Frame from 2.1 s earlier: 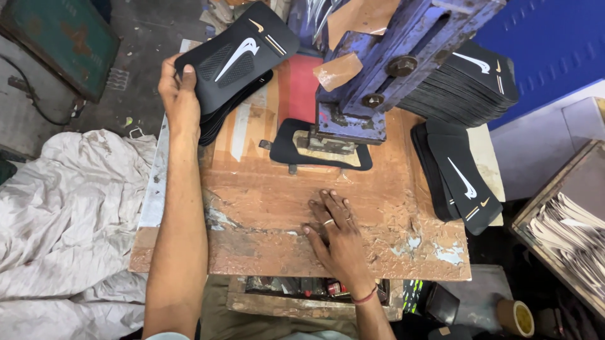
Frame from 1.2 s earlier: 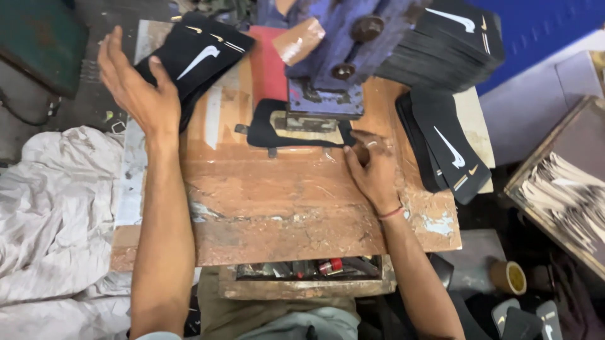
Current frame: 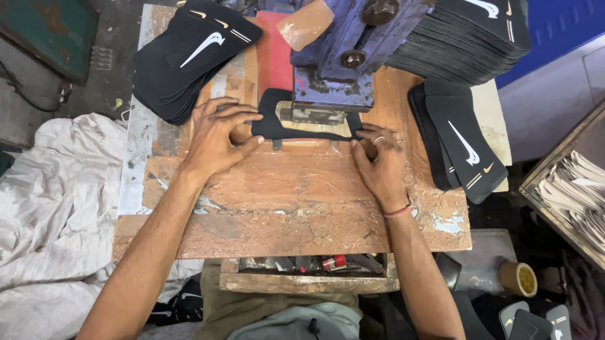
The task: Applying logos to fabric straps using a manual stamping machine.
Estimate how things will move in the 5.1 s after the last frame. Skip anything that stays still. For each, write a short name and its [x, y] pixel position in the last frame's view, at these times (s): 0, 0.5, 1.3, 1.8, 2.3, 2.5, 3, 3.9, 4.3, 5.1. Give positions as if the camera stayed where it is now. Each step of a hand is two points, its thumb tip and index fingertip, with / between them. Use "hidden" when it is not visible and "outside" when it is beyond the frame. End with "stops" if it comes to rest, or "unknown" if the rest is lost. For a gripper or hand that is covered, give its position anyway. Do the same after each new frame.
black fabric piece with white swoosh logo: [198, 51] [198, 51] [198, 51] [198, 51] [198, 51] [198, 51] [198, 51] [179, 38] [190, 45] [180, 54]
black fabric piece with white swoosh logo: [465, 144] [465, 144] [465, 144] [465, 144] [465, 144] [465, 144] [465, 144] [465, 144] [465, 144] [350, 193]
left hand: [260, 142]/[260, 119] [246, 135]/[245, 102] [240, 141]/[235, 132] [236, 128]/[237, 118] [239, 127]/[241, 116] [236, 121]/[245, 116] [230, 128]/[229, 110] [206, 60]/[164, 29] [211, 79]/[176, 40] [210, 80]/[176, 45]
right hand: [355, 142]/[359, 134] [358, 148]/[362, 138] [312, 194]/[310, 185] [259, 155]/[259, 127] [260, 155]/[258, 129] [262, 156]/[257, 128] [201, 112]/[206, 104] [329, 226]/[322, 221] [441, 146]/[468, 125] [337, 219]/[339, 202]

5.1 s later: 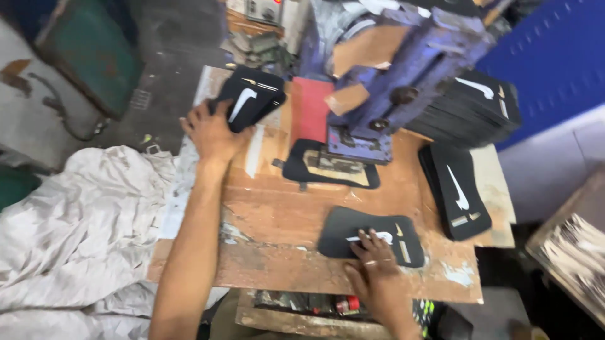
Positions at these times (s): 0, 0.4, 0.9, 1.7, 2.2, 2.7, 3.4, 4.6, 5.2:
black fabric piece with white swoosh logo: [331, 167] [331, 167] [335, 168] [264, 92] [262, 88] [258, 88] [249, 92] [237, 109] hidden
black fabric piece with white swoosh logo: [371, 238] [360, 230] [359, 229] [332, 167] [331, 171] [331, 171] [331, 171] [315, 144] [263, 100]
black fabric piece with white swoosh logo: [458, 191] [458, 191] [458, 191] [458, 191] [458, 191] [458, 191] [358, 234] [355, 218] [354, 179]
left hand: [252, 130]/[230, 101] [270, 128]/[259, 105] [299, 157]/[297, 141] [216, 91]/[212, 87] [213, 90]/[210, 87] [212, 92]/[209, 88] [207, 101]/[202, 93] [292, 135]/[295, 127] [221, 95]/[217, 90]
right hand: [356, 262]/[359, 246] [336, 256]/[343, 237] [328, 265]/[341, 235] [287, 209]/[299, 175] [312, 261]/[319, 227] [349, 247]/[358, 219] [358, 266]/[361, 244] [311, 266]/[331, 227] [311, 216]/[326, 180]

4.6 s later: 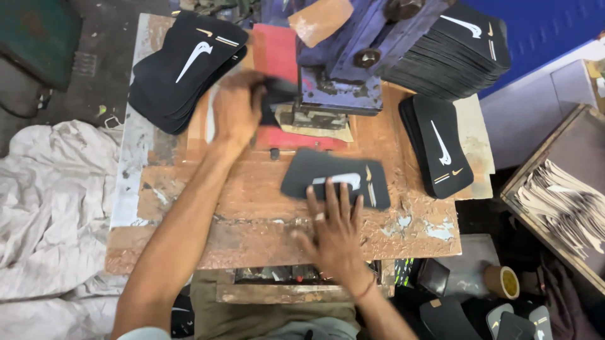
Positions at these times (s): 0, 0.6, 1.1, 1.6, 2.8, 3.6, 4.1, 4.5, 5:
black fabric piece with white swoosh logo: [288, 102] [222, 51] [217, 45] [214, 39] [195, 67] [195, 67] [195, 67] [195, 67] hidden
black fabric piece with white swoosh logo: [336, 180] [334, 139] [311, 128] [309, 133] [309, 133] [309, 133] [309, 133] [312, 129] [216, 44]
black fabric piece with white swoosh logo: [441, 144] [441, 144] [441, 144] [441, 144] [441, 144] [433, 134] [348, 189] [345, 191] [307, 124]
left hand: [261, 93]/[263, 83] [168, 47]/[162, 41] [160, 44]/[156, 38] [155, 42]/[152, 39] unknown
right hand: [292, 234]/[310, 191] [289, 181]/[302, 142] [262, 175]/[273, 136] [286, 222]/[294, 182] [305, 230]/[317, 198] [426, 147]/[441, 138] [346, 215]/[355, 201] [301, 243]/[319, 199] [265, 179]/[275, 137]

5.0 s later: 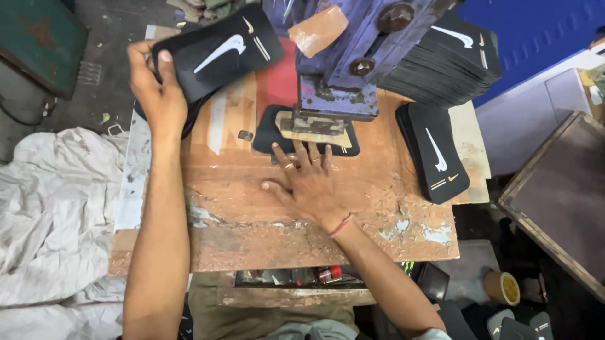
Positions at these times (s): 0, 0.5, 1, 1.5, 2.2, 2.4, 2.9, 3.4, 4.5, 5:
black fabric piece with white swoosh logo: [218, 56] [220, 53] [215, 49] [213, 46] [194, 67] [195, 73] [195, 73] [195, 73] hidden hidden
black fabric piece with white swoosh logo: [306, 133] [306, 139] [306, 139] [306, 139] [306, 139] [306, 139] [306, 139] [307, 132] [217, 49] [212, 47]
black fabric piece with white swoosh logo: [437, 151] [437, 151] [437, 151] [437, 151] [338, 210] [334, 206] [335, 205] [333, 205] [306, 141] [306, 141]
left hand: [164, 51]/[159, 48] [161, 54]/[157, 49] [156, 54]/[154, 49] [155, 53]/[155, 49] [154, 81]/[132, 42] [179, 69]/[152, 35] [268, 126]/[267, 108] [268, 113]/[266, 100] [159, 55]/[153, 49] [155, 53]/[152, 45]
right hand: [265, 187]/[275, 146] [279, 208]/[285, 170] [299, 239]/[303, 209] [349, 212]/[366, 188] [328, 239]/[337, 213] [317, 228]/[329, 207] [319, 219]/[329, 208] [295, 256]/[310, 216] [289, 238]/[294, 201] [291, 236]/[297, 205]

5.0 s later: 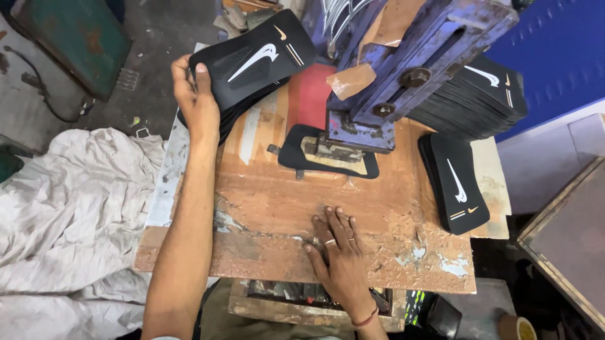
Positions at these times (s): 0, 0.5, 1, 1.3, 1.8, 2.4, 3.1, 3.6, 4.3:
black fabric piece with white swoosh logo: [252, 62] [249, 61] [242, 65] [231, 80] [229, 88] [229, 88] hidden hidden hidden
black fabric piece with white swoosh logo: [328, 155] [328, 155] [328, 155] [328, 155] [328, 155] [304, 109] [250, 65] stops
black fabric piece with white swoosh logo: [457, 182] [457, 182] [450, 194] [353, 223] stops
left hand: [201, 64]/[199, 57] [201, 70]/[195, 61] [196, 77]/[188, 65] [195, 91]/[182, 66] [294, 142]/[297, 124] [276, 99]/[277, 93] [196, 66]/[195, 60] stops
right hand: [308, 246]/[316, 216] [434, 197]/[478, 182] [434, 212]/[435, 200] [339, 244]/[350, 224] [330, 242]/[344, 225] [331, 244]/[342, 226] [332, 241]/[343, 224] [332, 242]/[342, 224] [417, 270]/[443, 261]

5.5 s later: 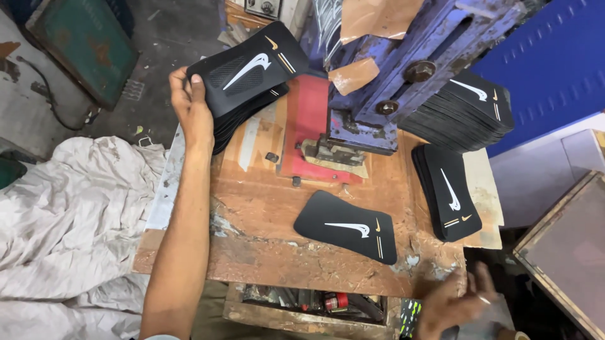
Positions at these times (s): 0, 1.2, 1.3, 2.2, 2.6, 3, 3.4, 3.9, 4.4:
black fabric piece with white swoosh logo: [247, 70] [238, 95] stops
black fabric piece with white swoosh logo: [345, 227] [327, 162] stops
black fabric piece with white swoosh logo: [450, 192] [450, 192] [450, 192] [450, 192] [450, 192] [451, 189] [458, 185] [352, 220] [349, 219]
left hand: [196, 76]/[195, 71] [277, 132]/[279, 116] [287, 158]/[287, 140] [246, 118]/[217, 80] [248, 122]/[217, 83] [250, 124]/[219, 86] [249, 125]/[217, 89] [254, 117]/[219, 78] [290, 145]/[292, 127]
right hand: [462, 267]/[483, 271] [293, 208]/[304, 173] [296, 207]/[306, 172] [303, 259]/[309, 229] [306, 256]/[312, 229] [422, 196]/[450, 184] [459, 199]/[461, 195] [327, 241]/[335, 227] [325, 240]/[333, 226]

